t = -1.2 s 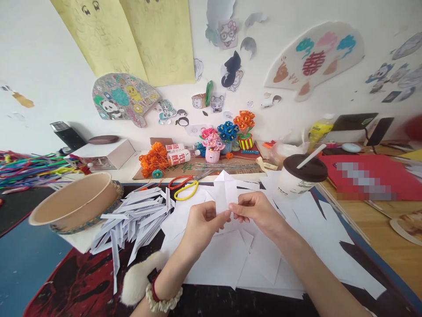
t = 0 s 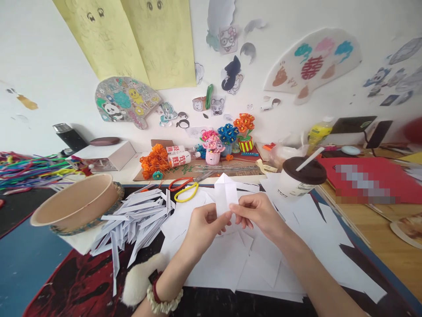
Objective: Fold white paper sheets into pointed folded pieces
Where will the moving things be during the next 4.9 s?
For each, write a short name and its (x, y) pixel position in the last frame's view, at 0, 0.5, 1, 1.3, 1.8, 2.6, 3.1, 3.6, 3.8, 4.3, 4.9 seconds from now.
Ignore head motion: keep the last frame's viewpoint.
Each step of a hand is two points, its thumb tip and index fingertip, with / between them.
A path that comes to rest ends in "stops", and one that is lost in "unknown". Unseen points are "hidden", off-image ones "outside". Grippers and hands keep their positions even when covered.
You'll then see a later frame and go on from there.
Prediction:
pointed folded white paper piece: (226, 195) (229, 191) (228, 195) (226, 200) (229, 188) (227, 192) (230, 193) (232, 199) (233, 198) (236, 195) (238, 195)
left hand: (234, 212)/(226, 224) (230, 209)/(224, 219) (221, 214)/(230, 215) (226, 217)/(230, 220) (224, 205)/(217, 202) (225, 204)/(222, 211) (226, 205)/(221, 213) (225, 208)/(219, 218) (227, 208)/(218, 219) (231, 210)/(226, 220) (234, 214)/(231, 221)
right hand: (228, 207)/(238, 221) (228, 205)/(232, 214) (230, 211)/(233, 219) (230, 213)/(233, 220) (227, 207)/(227, 211) (225, 211)/(224, 213) (227, 211)/(227, 214) (226, 213)/(227, 215) (226, 214)/(227, 215) (229, 209)/(229, 212) (231, 207)/(232, 211)

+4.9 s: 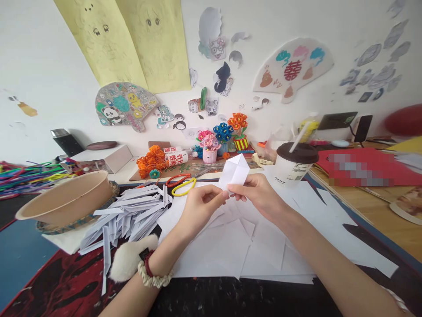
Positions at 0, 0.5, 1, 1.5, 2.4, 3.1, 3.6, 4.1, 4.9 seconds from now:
pointed folded white paper piece: (234, 174) (234, 175) (233, 176) (232, 180) (226, 216) (228, 216) (228, 217) stops
left hand: (231, 192)/(228, 202) (228, 192)/(228, 204) (222, 190)/(220, 200) (221, 192)/(218, 198) (214, 214)/(216, 214) (214, 213)/(219, 212) (216, 212)/(224, 214) (218, 212)/(225, 216) (222, 218)/(222, 221)
right hand: (227, 187)/(229, 193) (227, 186)/(228, 191) (224, 187)/(227, 192) (228, 181)/(225, 180) (236, 213)/(235, 215) (239, 209)/(233, 212) (239, 208)/(234, 215) (240, 207)/(228, 214) (243, 211)/(233, 222)

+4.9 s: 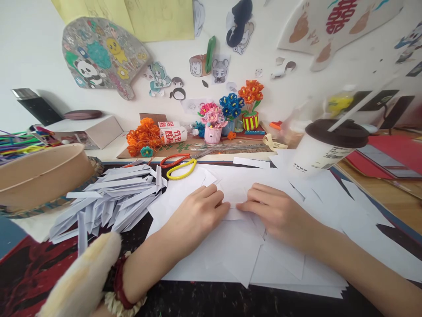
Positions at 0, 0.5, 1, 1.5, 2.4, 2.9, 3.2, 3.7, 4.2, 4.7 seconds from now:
left hand: (227, 211)/(225, 212) (226, 211)/(224, 214) (226, 212)/(220, 218) (210, 214)/(228, 211) (208, 211)/(228, 211) (216, 212)/(228, 211) (213, 213)/(228, 211) (209, 214)/(228, 211) (204, 210)/(227, 205) (221, 207)/(222, 204)
right hand: (254, 203)/(240, 214) (253, 205)/(242, 216) (249, 207)/(245, 220) (251, 207)/(248, 223) (250, 207)/(247, 222) (255, 207)/(243, 219) (253, 205)/(245, 218) (264, 206)/(241, 215) (276, 205)/(241, 207) (247, 201)/(239, 200)

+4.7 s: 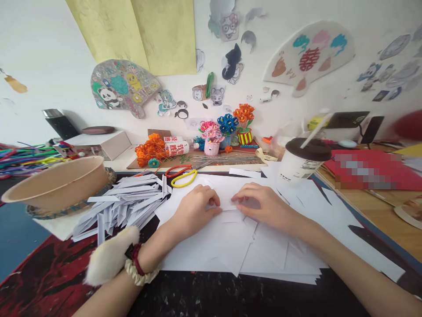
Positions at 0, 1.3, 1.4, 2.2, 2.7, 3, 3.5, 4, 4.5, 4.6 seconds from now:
pointed folded white paper piece: (229, 213) (230, 201) (230, 202) (236, 201) (236, 207) (234, 208) (232, 212) stops
left hand: (219, 210)/(219, 208) (228, 194)/(216, 200) (230, 194)/(218, 202) (246, 211)/(234, 215) (232, 211)/(226, 209) (222, 210)/(222, 212) (222, 211)/(223, 212) (220, 210)/(224, 208) stops
right hand: (240, 204)/(233, 203) (234, 203)/(242, 208) (234, 207)/(251, 211) (237, 209)/(243, 216) (237, 217)/(248, 220) (242, 206)/(243, 207) (240, 212)/(239, 211) (240, 211)/(236, 208) stops

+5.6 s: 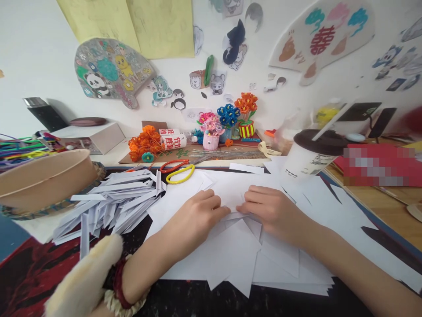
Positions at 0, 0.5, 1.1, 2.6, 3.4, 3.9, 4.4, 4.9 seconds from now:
right hand: (249, 203)/(242, 216) (249, 204)/(242, 218) (247, 204)/(242, 218) (266, 208)/(238, 212) (271, 201)/(258, 213) (242, 206)/(243, 210) (247, 206)/(246, 215) (245, 207)/(248, 220)

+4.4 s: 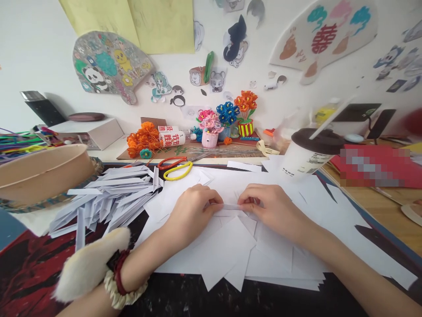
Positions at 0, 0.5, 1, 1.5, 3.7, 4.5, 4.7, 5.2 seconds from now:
small white paper sheet: (226, 250) (226, 250) (226, 250) (226, 250) (226, 250) (226, 250) (225, 235) (207, 174)
left hand: (217, 205)/(221, 209) (218, 208)/(222, 211) (219, 214)/(215, 217) (220, 204)/(220, 212) (250, 313)/(266, 279) (222, 250)/(217, 241) (222, 239)/(219, 237) (219, 156)/(214, 159)
right hand: (243, 203)/(241, 212) (241, 204)/(243, 217) (240, 212)/(246, 222) (239, 205)/(242, 211) (250, 183)/(248, 194) (248, 187)/(246, 196) (250, 181)/(246, 190) (227, 145)/(214, 152)

